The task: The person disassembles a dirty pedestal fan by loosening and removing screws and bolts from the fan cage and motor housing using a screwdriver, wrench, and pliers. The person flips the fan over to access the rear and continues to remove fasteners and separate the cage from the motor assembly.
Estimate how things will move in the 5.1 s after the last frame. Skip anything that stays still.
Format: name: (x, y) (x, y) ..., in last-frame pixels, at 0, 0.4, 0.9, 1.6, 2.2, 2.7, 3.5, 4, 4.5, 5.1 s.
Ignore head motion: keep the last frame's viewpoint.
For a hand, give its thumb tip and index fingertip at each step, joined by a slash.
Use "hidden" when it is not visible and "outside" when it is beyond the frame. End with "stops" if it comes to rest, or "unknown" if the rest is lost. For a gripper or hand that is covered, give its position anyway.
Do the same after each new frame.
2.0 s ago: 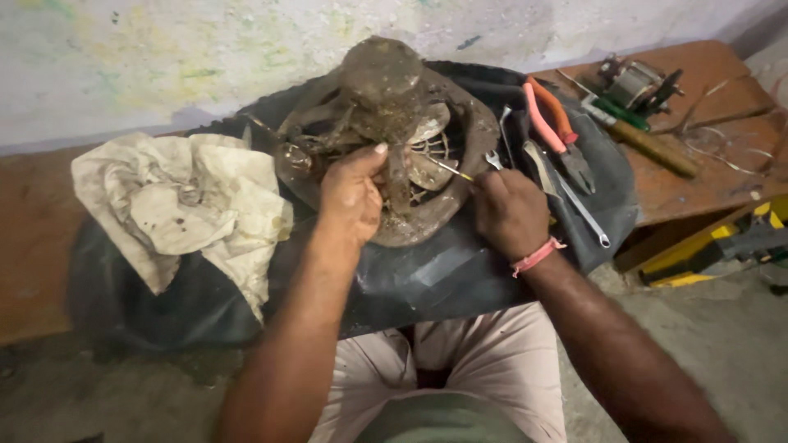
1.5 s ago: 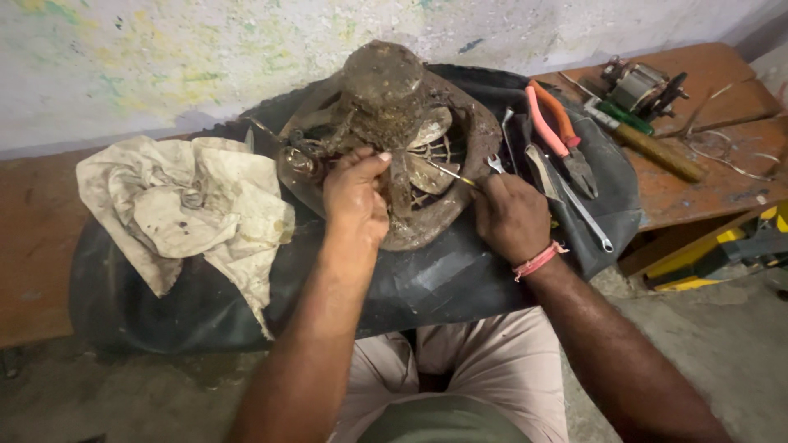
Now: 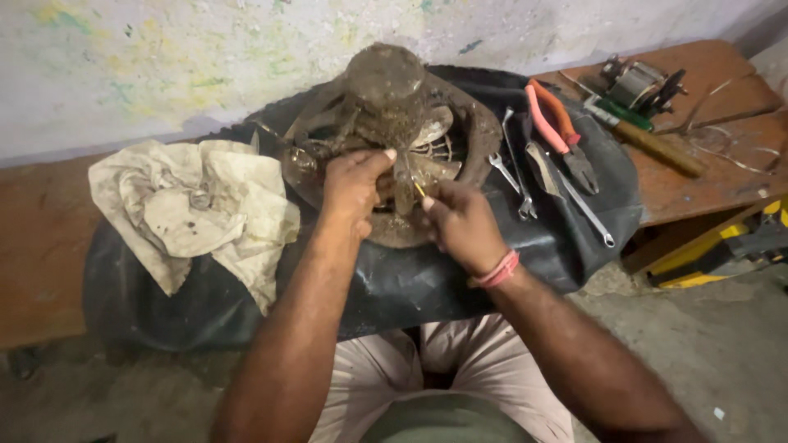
yellow-handled screwdriver: (425, 197) (430, 181) (428, 204) (439, 171) (474, 153) (491, 195) (490, 197) (491, 198) (490, 198) (487, 231)
left hand: (390, 153)/(394, 158) (391, 150)/(393, 153) (394, 149)/(392, 149) (393, 154)/(394, 155) (376, 145)/(384, 150) (384, 149)/(398, 146) (383, 154)/(397, 149) (383, 154)/(397, 148) (386, 151)/(388, 137) (390, 216)/(376, 191)
right hand: (424, 204)/(421, 212) (434, 181)/(424, 166) (426, 202)/(423, 197) (439, 177)/(436, 166) (464, 158)/(454, 142) (482, 203)/(478, 194) (478, 206)/(478, 192) (477, 204)/(480, 195) (479, 206)/(479, 194) (468, 241)/(464, 199)

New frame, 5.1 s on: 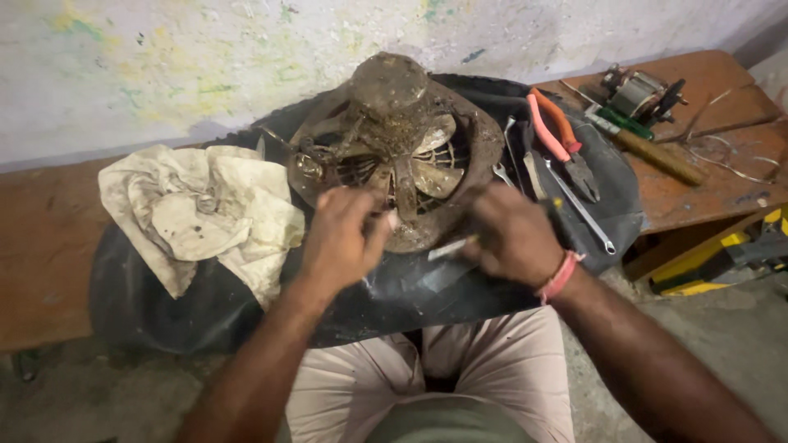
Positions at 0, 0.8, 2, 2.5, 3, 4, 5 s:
dirty fan motor and cage assembly: (395, 151) (392, 70) (442, 71) (422, 58) stops
yellow-handled screwdriver: (490, 234) (516, 117) (556, 122) (552, 75) (526, 64) (527, 61) (519, 56)
left hand: (393, 218)/(380, 194) (419, 115)/(394, 83) (533, 105)/(518, 97) (525, 101)/(443, 52) (530, 107)/(449, 65) (502, 89)/(453, 74) (477, 81)/(445, 84)
right hand: (471, 244)/(467, 202) (497, 108)/(492, 58) (570, 146)/(552, 109) (564, 96)/(549, 37) (536, 110)/(542, 81) (544, 102)/(556, 92) (536, 69)/(543, 77)

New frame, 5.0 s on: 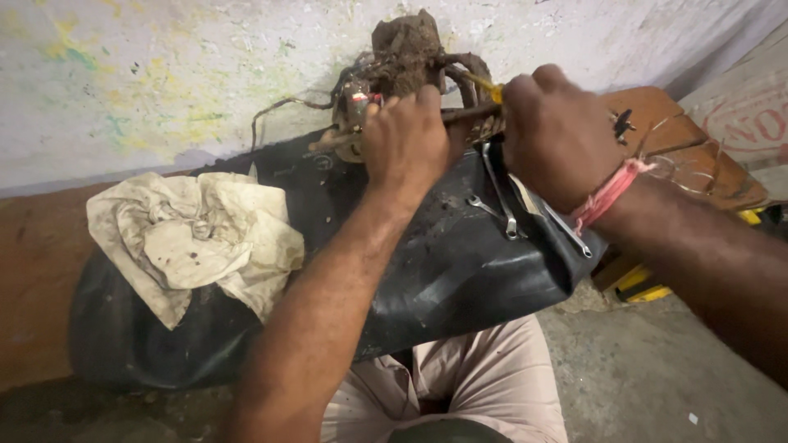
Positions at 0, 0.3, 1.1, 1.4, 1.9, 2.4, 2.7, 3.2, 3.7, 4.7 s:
dirty fan motor and cage assembly: (406, 94) (401, 95) (399, 95) (401, 95) (403, 96) (401, 96) (400, 97) (401, 98) (400, 97) (391, 189)
yellow-handled screwdriver: (497, 92) (487, 86) (481, 89) (472, 87) (470, 89) (482, 90) (499, 90) (468, 89) (474, 81) (521, 167)
left hand: (458, 113)/(428, 115) (474, 117)/(423, 115) (455, 118)/(414, 111) (459, 115)/(420, 117) (459, 126)/(427, 114) (465, 120)/(420, 118) (463, 119)/(420, 115) (463, 120)/(419, 124) (461, 126)/(416, 117) (376, 285)/(369, 240)
right hand: (513, 103)/(518, 110) (505, 87)/(507, 90) (508, 111)/(506, 100) (490, 128)/(500, 108) (486, 93)/(487, 89) (507, 110)/(515, 105) (511, 126)/(530, 108) (492, 110)/(501, 105) (494, 75)/(494, 74) (531, 183)/(531, 166)

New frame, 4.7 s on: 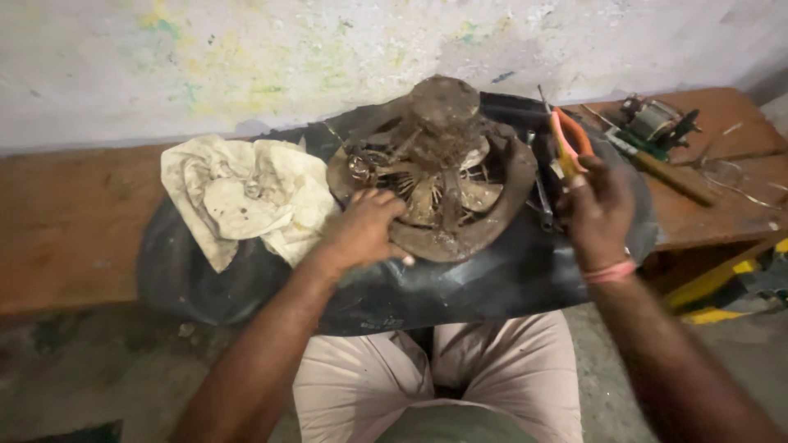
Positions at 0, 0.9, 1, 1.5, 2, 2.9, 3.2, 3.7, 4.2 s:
yellow-handled screwdriver: (565, 154) (538, 161) (543, 163) (603, 154) (577, 171) (586, 157) stops
long silver ring spanner: (539, 181) (539, 181) (539, 181) (539, 181) (539, 181) (567, 186) (571, 166) (517, 209) (502, 219)
left hand: (406, 262)/(403, 218) (407, 179)/(416, 172) (405, 178)/(415, 171) (407, 170)/(420, 171) (405, 188)/(402, 184) (412, 209)/(420, 203) (434, 220)/(442, 219) (424, 197)/(432, 191) (431, 187)/(434, 185)
right hand: (577, 176)/(578, 159) (541, 199)/(547, 182) (544, 198)/(549, 181) (597, 173)/(602, 151) (543, 206)/(551, 190) (549, 193)/(551, 184) (596, 155)/(604, 158) (586, 240)/(591, 239) (545, 264)/(551, 248)

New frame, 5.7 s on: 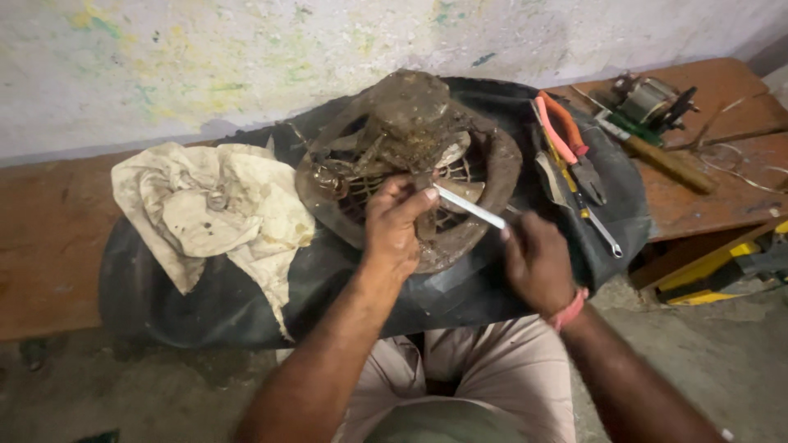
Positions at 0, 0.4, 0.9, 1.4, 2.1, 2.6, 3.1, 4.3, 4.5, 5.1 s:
long silver ring spanner: (474, 209) (450, 242) (457, 226) (463, 219) (486, 224) (484, 222) (530, 196) (521, 189) (520, 190) (498, 212)
left hand: (430, 193)/(423, 177) (428, 194)/(424, 179) (428, 195)/(423, 178) (425, 194)/(423, 179) (415, 186)/(419, 179) (413, 186)/(418, 182) (413, 183)/(402, 173) (415, 183)/(393, 171) (414, 183)/(388, 169) (414, 184)/(389, 164)
right hand: (500, 233)/(511, 235) (456, 274)/(467, 277) (473, 260)/(474, 266) (485, 256)/(497, 267) (502, 264)/(516, 276) (502, 262)/(510, 271) (532, 249)/(530, 248) (525, 238)/(526, 228) (525, 238)/(525, 229) (520, 261)/(515, 251)

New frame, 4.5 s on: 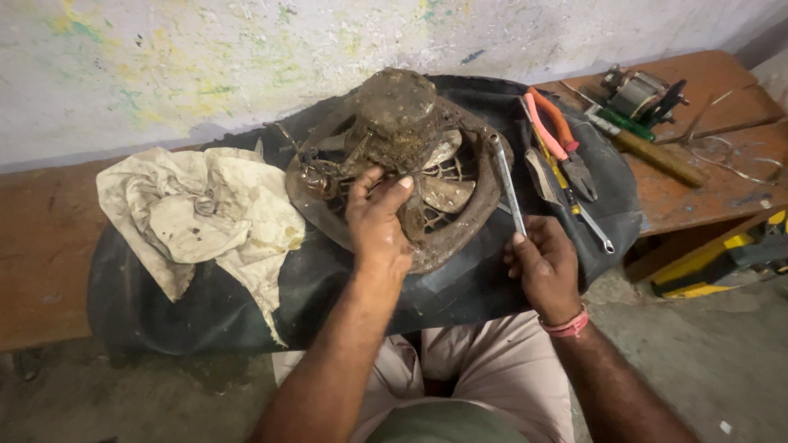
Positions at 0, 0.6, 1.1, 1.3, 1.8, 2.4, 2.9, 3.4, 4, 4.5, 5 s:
long silver ring spanner: (508, 188) (485, 212) (466, 222) (534, 173) (500, 172) stops
small open-ended wrench: (506, 209) (506, 209) (506, 209) (506, 209) (509, 215) (512, 220) (556, 209) (427, 169) (432, 152) (443, 135) (408, 165)
left hand: (405, 184)/(379, 170) (405, 184)/(380, 165) (405, 183)/(379, 166) (404, 185)/(381, 170) (406, 179)/(416, 177) (420, 185)/(420, 177) (448, 174)/(447, 167) (444, 180)/(434, 166) (451, 191)/(446, 175) stops
right hand: (519, 236)/(518, 227) (513, 259)/(509, 249) (510, 261)/(503, 255) (542, 236)/(536, 221) (508, 195)/(510, 164) (535, 241)/(539, 218) (598, 238)/(591, 226) (484, 191)/(477, 188) (500, 174)/(502, 179) (486, 128)/(494, 126) (467, 198)/(471, 217)

